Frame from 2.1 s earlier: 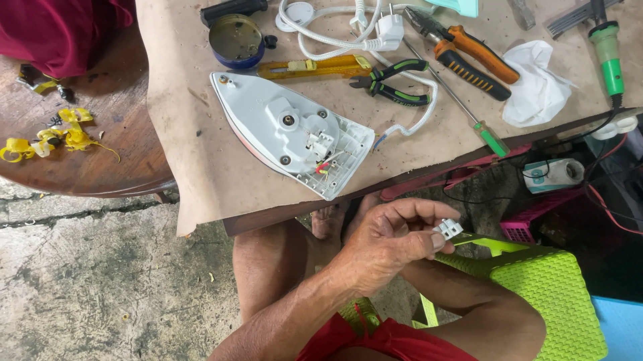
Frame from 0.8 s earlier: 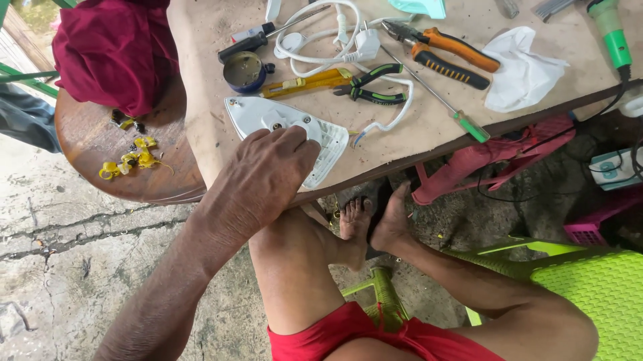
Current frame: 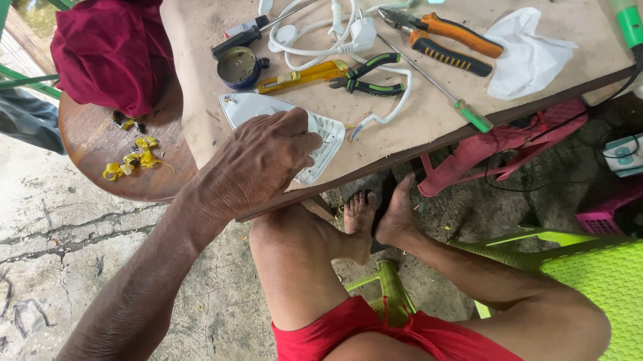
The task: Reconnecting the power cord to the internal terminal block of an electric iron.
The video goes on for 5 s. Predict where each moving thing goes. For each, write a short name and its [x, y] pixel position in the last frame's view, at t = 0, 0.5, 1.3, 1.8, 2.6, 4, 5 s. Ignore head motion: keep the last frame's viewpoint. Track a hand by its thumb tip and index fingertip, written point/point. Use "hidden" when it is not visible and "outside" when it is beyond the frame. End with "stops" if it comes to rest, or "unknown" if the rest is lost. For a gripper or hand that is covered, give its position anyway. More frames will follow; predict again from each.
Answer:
left hand: [311, 162]/[299, 157] [303, 159]/[305, 151] [303, 161]/[315, 149] [303, 156]/[316, 147] [300, 157]/[314, 142] [307, 151]/[317, 134] [300, 157]/[318, 142]
right hand: [415, 172]/[360, 179] [414, 172]/[360, 176] [418, 174]/[361, 179] [421, 175]/[371, 185] [423, 177]/[376, 191] [412, 179]/[388, 186] [416, 173]/[389, 177]

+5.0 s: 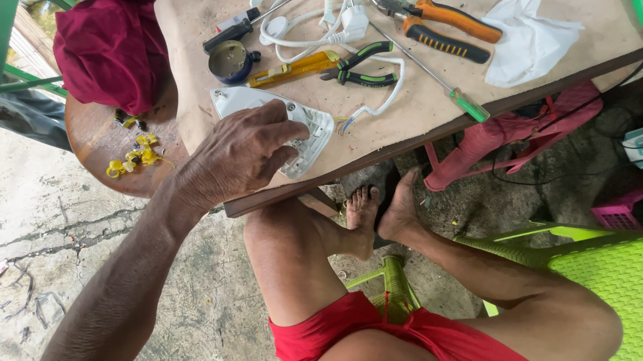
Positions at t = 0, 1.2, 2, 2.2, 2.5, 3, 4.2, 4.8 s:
white electric iron base: [273, 124] [254, 121] [245, 118] [243, 117] [251, 117] stops
thin metal mini screwdriver: hidden [274, 123] [296, 128] [302, 130] [310, 132] [312, 117] [278, 116] [284, 117]
left hand: [288, 150]/[306, 134] [285, 146]/[297, 137] [284, 142]/[298, 130] [282, 140]/[296, 129] [284, 145]/[298, 134] [288, 144]/[299, 133] [288, 146]/[293, 131] [287, 147]/[299, 126]
right hand: [413, 165]/[388, 171] [279, 116]/[280, 116] [277, 129]/[270, 123] [271, 128]/[267, 121] [303, 113]/[302, 104] [295, 126]/[290, 123] [265, 123]/[276, 122] [279, 115]/[277, 112]

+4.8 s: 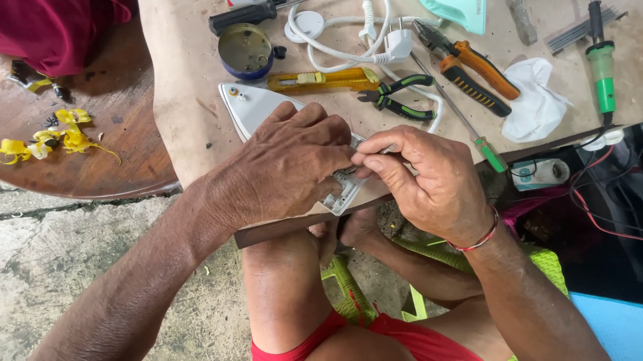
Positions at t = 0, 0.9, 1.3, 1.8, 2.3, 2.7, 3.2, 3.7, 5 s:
white electric iron base: [298, 140] [298, 140] [298, 138] [298, 141] [298, 140] [298, 139] [299, 142] [304, 140] [316, 151]
thin metal mini screwdriver: [372, 158] [381, 157] [386, 157] [385, 157] [373, 163] [364, 168] [362, 168] hidden [548, 282]
left hand: [337, 179]/[354, 158] [344, 178]/[338, 165] [337, 184]/[351, 164] [336, 180]/[358, 159] [340, 178]/[345, 163] [336, 182]/[348, 164] [340, 180]/[343, 165] [344, 185]/[347, 161] [376, 258]/[397, 218]
right hand: [368, 156]/[362, 151] [344, 164]/[352, 153] [383, 155]/[371, 144] [373, 159]/[365, 144] [367, 170]/[351, 156] [342, 170]/[365, 170] [347, 169]/[351, 165] [348, 162]/[371, 165] [566, 286]/[538, 259]

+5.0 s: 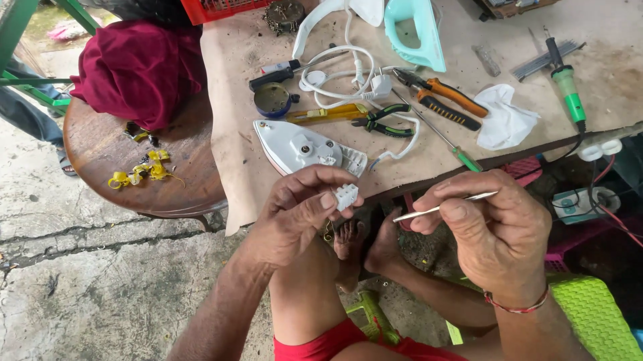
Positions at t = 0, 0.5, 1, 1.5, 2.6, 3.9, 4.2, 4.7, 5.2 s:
white electric iron base: [309, 150] [309, 150] [309, 150] [309, 150] [306, 158] [288, 153] [291, 150] [299, 146] [300, 147]
small white terminal block: [346, 197] [348, 200] [349, 203] [349, 193] [361, 176] [338, 158] [337, 155] hidden hidden
thin metal mini screwdriver: [445, 207] [451, 217] hidden hidden hidden [354, 148] [347, 145] [341, 138] [336, 144]
left hand: [334, 200]/[352, 179] [339, 182]/[342, 172] [340, 208]/[340, 177] [349, 197]/[339, 174] [326, 201]/[335, 170] [344, 190]/[322, 149] [342, 186]/[326, 144] [332, 185]/[320, 139] [329, 188]/[316, 143]
right hand: [450, 204]/[442, 196] [453, 211]/[443, 211] [374, 202]/[337, 188] [360, 196]/[348, 186] [367, 185]/[356, 168] [343, 155]/[340, 150] [340, 153]/[340, 150] [337, 146]/[348, 149] [330, 150]/[348, 154]

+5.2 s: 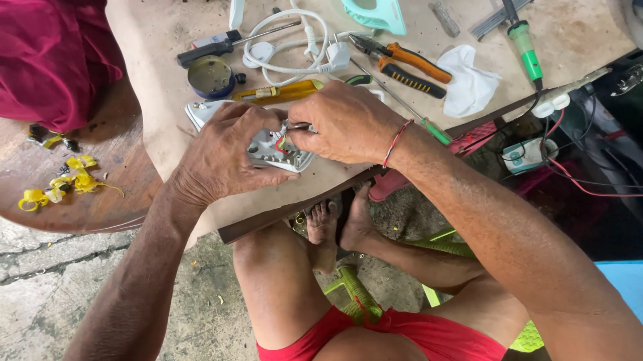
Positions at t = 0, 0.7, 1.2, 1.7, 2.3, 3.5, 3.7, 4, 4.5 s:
left hand: [297, 179]/[275, 128] [294, 176]/[272, 125] [291, 177]/[268, 122] [289, 178]/[268, 124] [285, 176]/[266, 122] [283, 179]/[267, 124] [283, 179]/[267, 124] [281, 180]/[265, 124] [277, 178]/[263, 124]
right hand: [293, 134]/[313, 137] [288, 135]/[313, 136] [285, 136]/[306, 133] [293, 133]/[286, 133] [296, 132]/[285, 128] [298, 135]/[284, 134] [297, 139]/[290, 134] [297, 138]/[280, 134] [289, 132]/[275, 133]

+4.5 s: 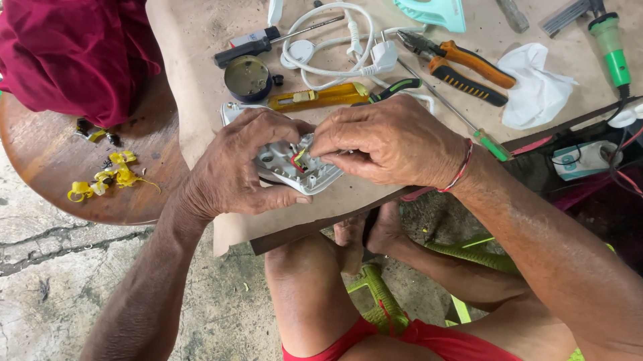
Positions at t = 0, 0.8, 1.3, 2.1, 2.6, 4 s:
white electric iron base: [281, 150] [281, 149] [281, 149] [285, 157] [286, 159] [292, 161]
left hand: [310, 200]/[299, 142] [307, 199]/[299, 138] [311, 199]/[302, 141] [323, 217]/[314, 173] [328, 194]/[331, 171] [327, 182]/[323, 182]
right hand: [326, 150]/[312, 152] [332, 151]/[308, 152] [331, 156]/[310, 159] [336, 176]/[318, 183] [338, 183]/[333, 167] [403, 188]/[390, 184]

